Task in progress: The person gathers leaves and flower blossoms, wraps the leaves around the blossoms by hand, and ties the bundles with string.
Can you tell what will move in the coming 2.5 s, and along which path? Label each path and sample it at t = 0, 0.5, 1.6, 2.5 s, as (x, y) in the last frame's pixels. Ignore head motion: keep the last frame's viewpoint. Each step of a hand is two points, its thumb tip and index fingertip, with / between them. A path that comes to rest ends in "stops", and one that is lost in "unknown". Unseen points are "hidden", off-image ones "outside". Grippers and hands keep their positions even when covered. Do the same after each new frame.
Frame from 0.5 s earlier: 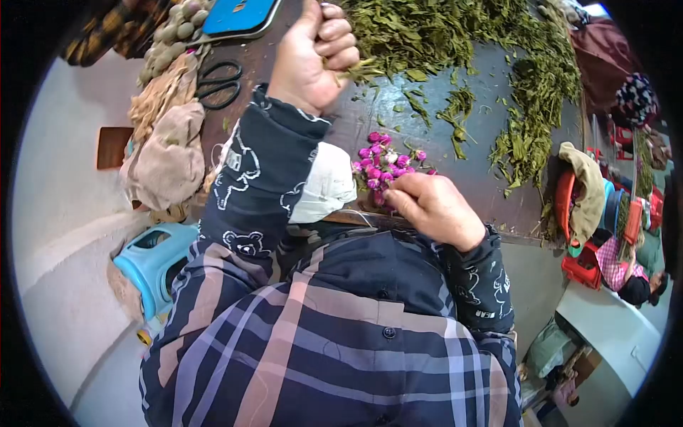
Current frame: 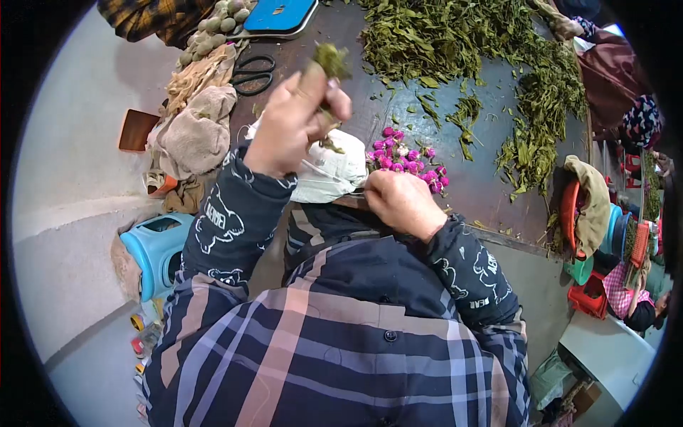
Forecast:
small bunch of green tea leaves: (329, 75) (380, 91) (415, 65) (443, 76)
thin white string: (352, 193) (461, 138) (532, 189) (473, 99)
left hand: (306, 66)/(326, 90) (370, 84)/(368, 115) (425, 40)/(427, 64) (447, 79)/(443, 100)
right hand: (369, 193)/(377, 191) (525, 160)/(520, 161) (579, 319)/(576, 315) (480, 134)/(480, 137)

